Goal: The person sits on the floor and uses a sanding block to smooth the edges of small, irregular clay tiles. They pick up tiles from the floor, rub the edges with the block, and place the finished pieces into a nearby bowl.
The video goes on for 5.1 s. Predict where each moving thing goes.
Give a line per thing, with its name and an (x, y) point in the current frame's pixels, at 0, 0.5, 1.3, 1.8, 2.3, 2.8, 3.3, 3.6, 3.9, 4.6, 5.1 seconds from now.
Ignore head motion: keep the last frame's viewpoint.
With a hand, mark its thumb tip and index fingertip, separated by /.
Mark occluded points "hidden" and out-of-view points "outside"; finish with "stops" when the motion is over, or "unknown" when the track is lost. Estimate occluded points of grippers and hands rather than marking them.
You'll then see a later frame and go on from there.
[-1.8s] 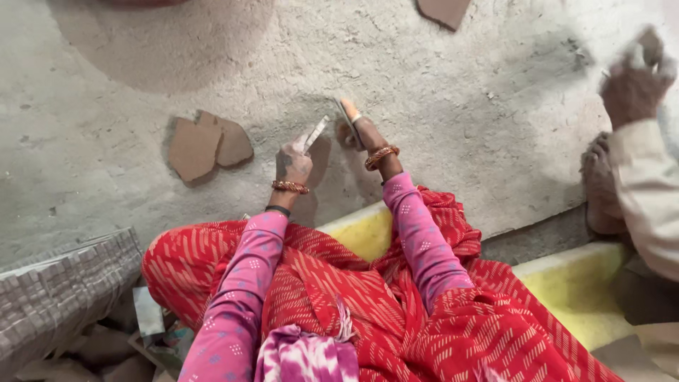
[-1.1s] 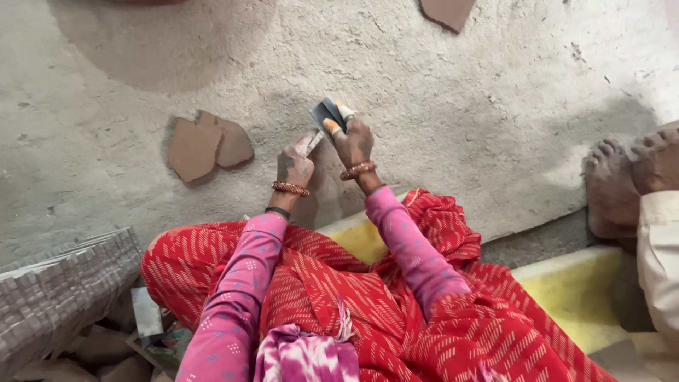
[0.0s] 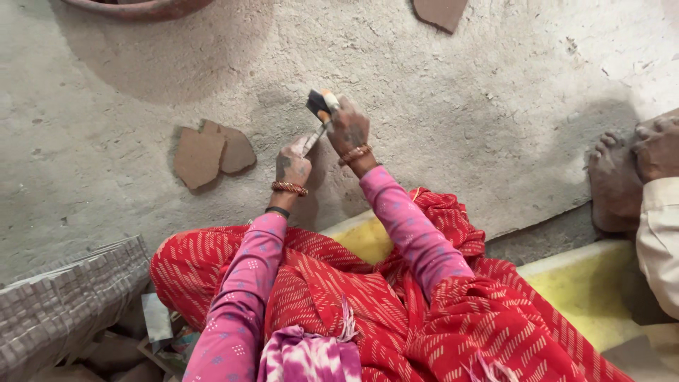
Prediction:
dark grey sanding block: (319, 105) (326, 113) (331, 113) (319, 110) (322, 112) (321, 119) (340, 118) (315, 129) (347, 111) (334, 126) (338, 129)
left hand: (301, 153)/(310, 135) (299, 154)/(312, 134) (305, 152)/(315, 132) (307, 150)/(318, 129) (310, 144)/(319, 128) (310, 147)/(318, 131) (311, 138)/(320, 122) (314, 143)/(316, 137) (313, 148)/(318, 137) (301, 157)/(311, 141) (298, 157)/(310, 138)
right hand: (324, 117)/(335, 111) (323, 116)/(334, 99) (327, 117)/(340, 109) (322, 122)/(336, 111) (325, 121)/(336, 109) (320, 126)/(334, 119) (340, 128)/(355, 115) (319, 133)/(333, 114) (340, 111)/(345, 101) (335, 132)/(348, 119) (334, 131)/(343, 114)

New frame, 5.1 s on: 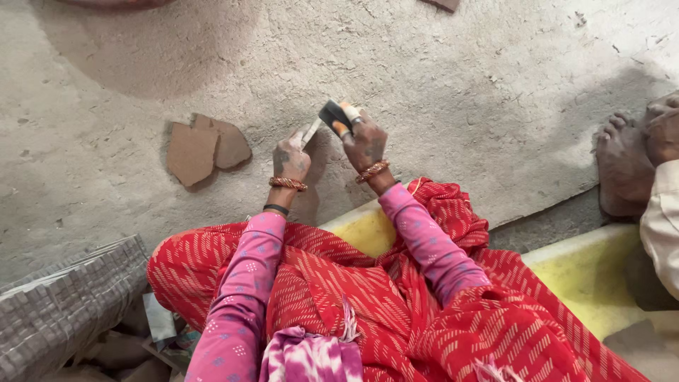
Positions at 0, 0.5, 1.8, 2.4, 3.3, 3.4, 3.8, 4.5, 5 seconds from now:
dark grey sanding block: (335, 117) (366, 113) (306, 109) (314, 109) (331, 118) (327, 107) (316, 128) (302, 106) (315, 111)
left hand: (295, 147)/(307, 127) (298, 143)/(303, 130) (308, 139)/(311, 123) (310, 139)/(316, 124) (310, 134)/(303, 122) (310, 133)/(306, 122) (305, 137)/(303, 124) (305, 131)/(310, 126) (305, 125)/(307, 120)
right hand: (331, 120)/(340, 101) (358, 115)/(369, 104) (317, 122)/(321, 123) (321, 123)/(323, 124) (330, 105)/(320, 128) (331, 106)/(324, 114) (311, 130)/(328, 111) (301, 112)/(314, 95) (319, 120)/(335, 96)

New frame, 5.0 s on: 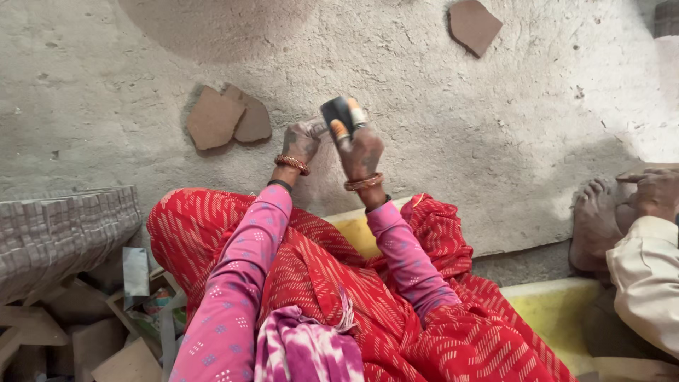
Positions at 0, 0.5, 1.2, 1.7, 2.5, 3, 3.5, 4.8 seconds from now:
small clay tile: (319, 131) (319, 128) (327, 126) (327, 124) (335, 117) (344, 110) (353, 109) (366, 112)
dark grey sanding block: (337, 115) (333, 119) (347, 116) (334, 117) (346, 113) (357, 125) (353, 100) (393, 116)
left hand: (321, 127)/(324, 122) (322, 123)/(323, 122) (330, 119)/(329, 121) (332, 117)/(334, 117) (340, 109)/(337, 118) (346, 107)/(340, 118) (350, 114)/(354, 111) (353, 112)/(363, 106)
right hand: (339, 124)/(359, 106) (331, 124)/(345, 110) (347, 124)/(366, 105) (333, 120)/(344, 115) (346, 119)/(363, 100) (353, 126)/(365, 106) (357, 107)/(366, 90) (391, 116)/(408, 104)

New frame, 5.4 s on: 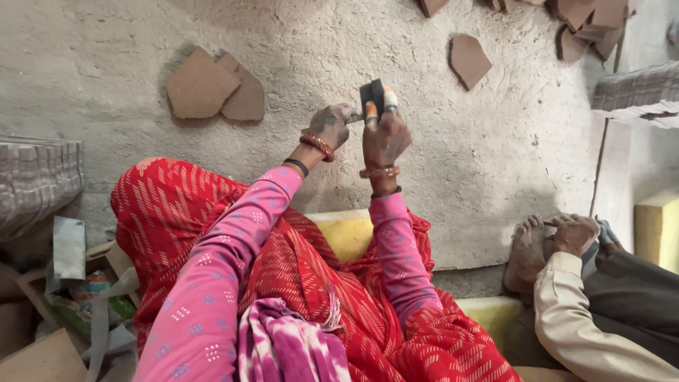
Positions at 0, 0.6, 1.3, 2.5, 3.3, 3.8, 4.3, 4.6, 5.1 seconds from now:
small clay tile: (354, 118) (349, 113) (347, 118) (295, 132) (290, 130) (300, 126) (297, 137) (287, 143) (292, 138)
dark grey sanding block: (372, 99) (366, 105) (379, 97) (314, 130) (305, 121) (320, 112) (321, 117) (311, 125) (309, 129)
left hand: (342, 118)/(348, 116) (345, 115)/(350, 115) (334, 118)/(340, 115) (289, 130)/(298, 125) (296, 135)/(300, 123) (304, 134)/(308, 120) (290, 141)/(298, 130) (288, 143)/(287, 140) (294, 137)/(299, 130)
right hand: (369, 105)/(381, 109) (365, 109)/(383, 97) (374, 103)/(384, 100) (305, 147)/(319, 122) (305, 140)/(310, 140) (317, 133)/(319, 127) (320, 138)/(323, 137) (307, 146)/(313, 147) (311, 146)/(317, 150)

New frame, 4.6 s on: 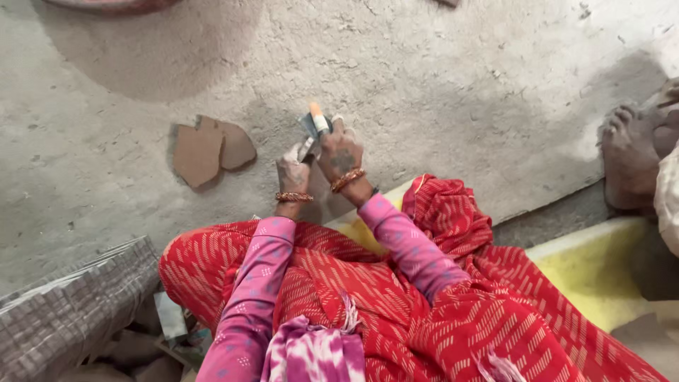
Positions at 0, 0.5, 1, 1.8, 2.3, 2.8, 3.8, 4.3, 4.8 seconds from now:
small clay tile: (306, 149) (308, 142) (316, 143) (321, 137) (317, 143) (323, 125) (321, 134) (321, 126) (325, 134)
dark grey sanding block: (312, 126) (315, 128) (322, 132) (331, 123) (322, 134) (359, 105) (341, 104) (352, 112) (343, 98)
left hand: (306, 148)/(305, 146) (309, 141)/(311, 132) (318, 139)/(320, 133) (315, 139)/(322, 124) (312, 140)/(319, 124) (311, 141)/(319, 121) (309, 143)/(320, 125) (313, 136)/(320, 121) (310, 143)/(317, 128)
right hand: (317, 147)/(324, 145) (325, 143)/(333, 144) (333, 144)/(340, 138) (344, 139)/(350, 131) (337, 142)/(340, 137) (348, 86)/(359, 90) (340, 109)/(356, 97) (352, 112)/(367, 95) (338, 105)/(353, 98)

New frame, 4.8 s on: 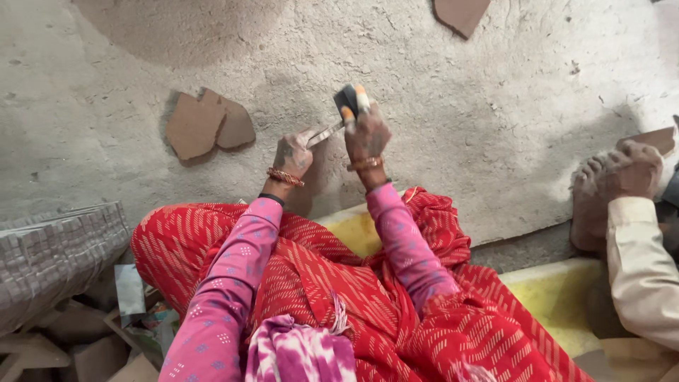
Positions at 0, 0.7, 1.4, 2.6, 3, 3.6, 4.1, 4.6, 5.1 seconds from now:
dark grey sanding block: (348, 104) (350, 104) (348, 116) (339, 112) (332, 96) (328, 101) (332, 95) (339, 113) (354, 122)
left hand: (308, 141)/(317, 128) (309, 136)/(321, 122) (306, 136)/(325, 122) (307, 133)/(322, 120) (307, 133)/(319, 117) (304, 138)/(318, 118) (310, 131)/(326, 118) (316, 130)/(325, 118) (330, 122)/(332, 118)
right hand: (343, 109)/(358, 105) (346, 106)/(363, 87) (345, 119)/(364, 104) (337, 113)/(352, 96) (332, 102)/(346, 87) (325, 105)/(342, 87) (331, 103)/(347, 92) (340, 119)/(359, 101) (350, 115)/(366, 98)

